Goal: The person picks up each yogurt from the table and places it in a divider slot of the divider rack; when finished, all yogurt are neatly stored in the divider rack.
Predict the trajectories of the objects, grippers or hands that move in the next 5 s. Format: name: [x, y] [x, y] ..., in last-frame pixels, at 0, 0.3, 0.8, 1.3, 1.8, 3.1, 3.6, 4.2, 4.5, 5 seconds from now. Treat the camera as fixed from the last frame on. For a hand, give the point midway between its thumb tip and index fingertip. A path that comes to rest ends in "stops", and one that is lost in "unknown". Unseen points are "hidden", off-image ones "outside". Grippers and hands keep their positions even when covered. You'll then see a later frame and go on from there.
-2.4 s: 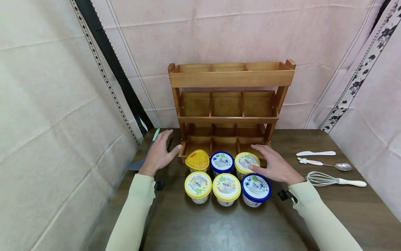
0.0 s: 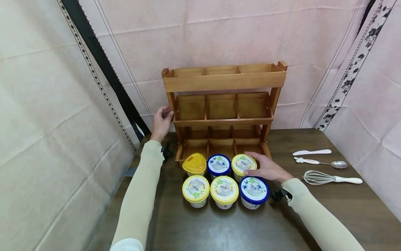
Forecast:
yogurt cup with round yellow lid: [244, 167] [245, 166] [249, 167] [248, 166] [248, 163] [254, 146] [251, 148] stops
right hand: [243, 162] [246, 163] [248, 163] [250, 164] [250, 160] [256, 144] [254, 147] [256, 145] [259, 145] [256, 158]

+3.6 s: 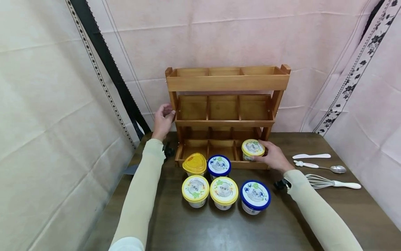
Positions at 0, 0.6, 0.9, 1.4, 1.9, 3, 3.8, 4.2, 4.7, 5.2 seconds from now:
yogurt cup with round blue lid: [255, 197] [255, 197] [255, 197] [255, 197] [255, 197] [256, 193] [254, 171] [249, 160] [243, 147] [234, 141]
right hand: [254, 149] [257, 147] [259, 147] [256, 160] [257, 176] [259, 190] [257, 168] [252, 158] [245, 146] [237, 140]

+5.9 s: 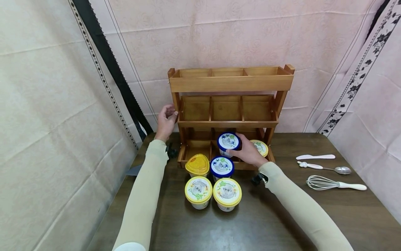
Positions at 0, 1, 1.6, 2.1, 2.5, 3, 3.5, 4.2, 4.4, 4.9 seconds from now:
right hand: [230, 142] [226, 145] [229, 144] [231, 147] [229, 157] [227, 166] [226, 167] [225, 166] [226, 166] [229, 162]

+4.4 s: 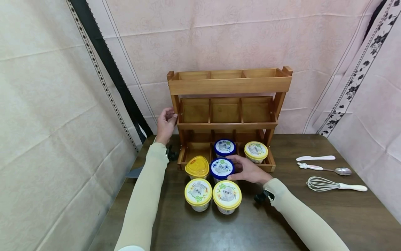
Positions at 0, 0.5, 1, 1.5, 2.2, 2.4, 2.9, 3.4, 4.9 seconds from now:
yogurt cup with round blue lid: [222, 169] [225, 167] [226, 160] [223, 151] [213, 143] [209, 142] [203, 142] [199, 144] [195, 148]
right hand: [226, 167] [228, 164] [230, 157] [226, 148] [216, 141] [213, 140] [206, 140] [201, 142] [200, 143]

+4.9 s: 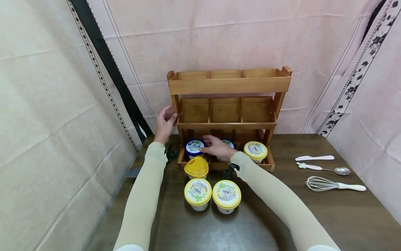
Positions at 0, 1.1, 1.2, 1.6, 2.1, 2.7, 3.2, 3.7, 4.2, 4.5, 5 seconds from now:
yogurt cup with round yellow lid: [226, 196] [226, 196] [226, 196] [226, 196] [226, 196] [226, 196] [227, 194] [231, 183] [238, 164] [245, 149] [257, 122]
right hand: [200, 143] [218, 151] [221, 153] [227, 164] [232, 177] [230, 193] [230, 190] [235, 180] [242, 162] [249, 147] [261, 122]

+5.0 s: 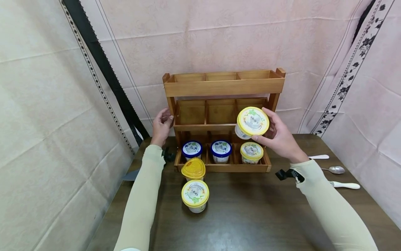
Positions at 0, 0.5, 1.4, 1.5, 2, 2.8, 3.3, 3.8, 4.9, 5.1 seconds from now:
yogurt cup with round yellow lid: [252, 123] [257, 108] [255, 110] stops
right hand: [257, 123] [261, 109] [257, 109] [257, 110] [260, 110] [250, 123] [232, 134] [218, 146] [193, 164] [192, 165]

